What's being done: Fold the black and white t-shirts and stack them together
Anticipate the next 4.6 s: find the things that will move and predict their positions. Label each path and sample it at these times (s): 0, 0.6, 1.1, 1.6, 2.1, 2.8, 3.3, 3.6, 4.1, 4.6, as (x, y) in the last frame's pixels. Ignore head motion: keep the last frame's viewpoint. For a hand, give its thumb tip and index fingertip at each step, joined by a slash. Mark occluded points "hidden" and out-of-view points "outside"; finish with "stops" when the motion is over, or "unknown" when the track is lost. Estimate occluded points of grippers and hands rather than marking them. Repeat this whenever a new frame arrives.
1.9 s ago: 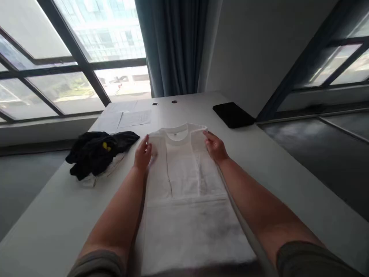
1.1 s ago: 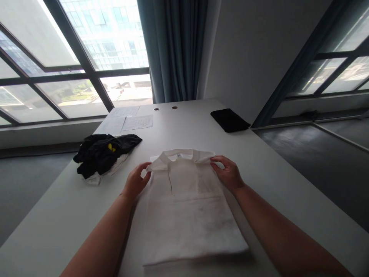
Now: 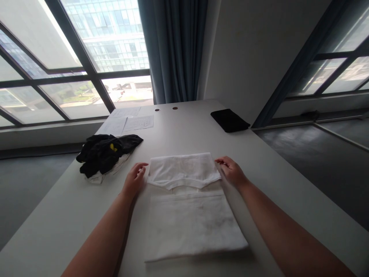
left hand: (145, 168)/(149, 165) (156, 157)/(156, 157) (156, 156)/(154, 158) (155, 169)/(151, 163) (149, 169)/(150, 166) (167, 166)/(165, 158) (173, 169)/(171, 159) (152, 172)/(150, 169) (152, 181)/(152, 177) (151, 174)/(151, 175)
right hand: (221, 165)/(215, 162) (206, 153)/(206, 151) (207, 151)/(207, 151) (210, 163)/(211, 161) (212, 165)/(214, 165) (201, 160)/(199, 157) (192, 167)/(191, 157) (211, 167)/(208, 164) (215, 176)/(212, 174) (212, 168)/(212, 170)

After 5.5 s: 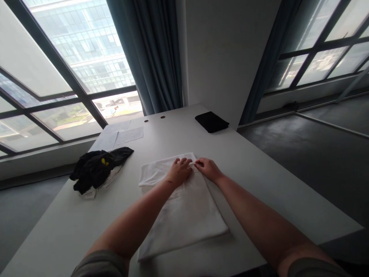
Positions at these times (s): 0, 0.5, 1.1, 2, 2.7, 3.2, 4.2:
left hand: (189, 171)/(189, 171) (186, 174)/(186, 175) (159, 189)/(163, 181) (146, 177)/(148, 177) (143, 187)/(148, 184) (146, 185)/(145, 191) (158, 179)/(161, 172)
right hand: (195, 165)/(195, 165) (200, 171)/(200, 171) (198, 173)/(200, 175) (153, 179)/(156, 181) (171, 180)/(165, 177) (184, 178)/(181, 178) (182, 168)/(179, 156)

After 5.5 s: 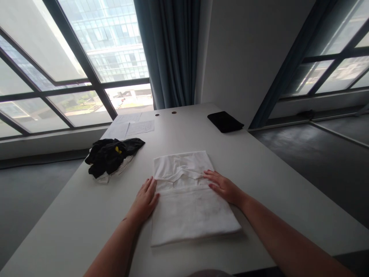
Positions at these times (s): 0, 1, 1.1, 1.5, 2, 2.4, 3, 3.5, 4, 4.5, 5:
white t-shirt: (189, 195) (189, 197) (190, 198) (191, 205) (187, 191) (188, 190) (187, 191) (190, 199) stops
left hand: (157, 193)/(157, 179) (156, 234)/(164, 226) (154, 232)/(161, 225) (149, 214)/(153, 209) (157, 176)/(158, 181) (157, 176)/(157, 179) (177, 179)/(179, 172) (164, 180)/(166, 183) (158, 185)/(159, 185) (159, 183)/(160, 184) (159, 181)/(160, 183)
right hand: (208, 185)/(202, 177) (229, 220)/(223, 215) (233, 220)/(226, 219) (238, 200)/(232, 200) (213, 171)/(213, 173) (215, 170)/(216, 172) (188, 181)/(188, 171) (205, 171)/(205, 168) (210, 169)/(210, 164) (211, 169)/(212, 164) (212, 169)/(216, 170)

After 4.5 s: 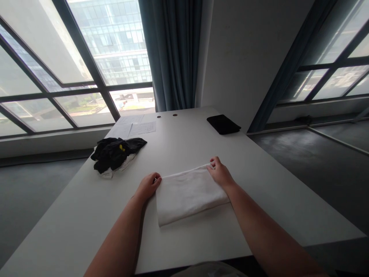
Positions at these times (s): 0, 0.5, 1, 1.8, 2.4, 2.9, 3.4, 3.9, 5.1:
left hand: (160, 178)/(160, 180) (160, 177)/(161, 179) (160, 177)/(161, 179) (159, 179)/(159, 180) (160, 178)/(160, 179) (157, 175)/(158, 179) (160, 179)/(160, 181) (192, 175)/(189, 174) (165, 183)/(166, 182)
right hand: (209, 167)/(210, 162) (210, 167)/(214, 168) (212, 167)/(210, 161) (211, 168)/(208, 165) (213, 166)/(210, 165) (213, 165)/(215, 167) (209, 169)/(210, 168) (209, 166)/(209, 160) (206, 172)/(198, 165)

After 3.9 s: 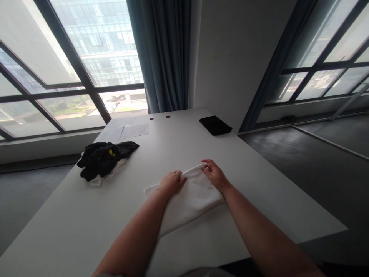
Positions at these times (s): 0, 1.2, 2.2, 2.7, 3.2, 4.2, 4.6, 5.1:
white t-shirt: (186, 199) (182, 195) (184, 127) (202, 96) (213, 121) stops
left hand: (186, 178)/(182, 178) (157, 188)/(159, 187) (157, 186)/(158, 188) (156, 184)/(158, 188) (155, 183)/(157, 187) (149, 178)/(151, 179) (116, 163)/(104, 159) (115, 160)/(107, 154)
right hand: (202, 168)/(202, 162) (199, 175)/(192, 168) (184, 108)/(180, 108) (219, 99)/(225, 91) (222, 129)/(229, 125) (211, 145)/(215, 141) (199, 175)/(195, 167) (179, 201)/(171, 191)

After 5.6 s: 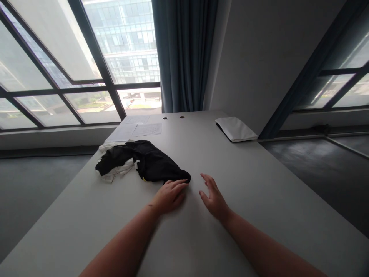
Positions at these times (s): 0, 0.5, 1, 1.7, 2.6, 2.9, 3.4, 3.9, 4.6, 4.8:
black t-shirt with yellow and white print: (158, 163) (161, 167) (181, 179) (180, 176) (176, 175) (175, 175) (182, 181) (186, 183) (184, 180) (184, 181)
left hand: (182, 194)/(189, 184) (154, 182)/(153, 171) (181, 200)/(184, 194) (162, 180)/(162, 180) (175, 191)/(179, 184) (167, 182)/(170, 179) (148, 174)/(149, 173) (153, 179)/(158, 170) (165, 188)/(166, 177) (168, 189)/(168, 174)
right hand: (202, 191)/(199, 174) (194, 203)/(185, 187) (226, 172)/(223, 164) (209, 183)/(205, 176) (213, 183)/(209, 182) (214, 180)/(211, 179) (238, 166)/(241, 168) (243, 166)/(245, 164) (207, 196)/(198, 186) (207, 193)/(200, 187)

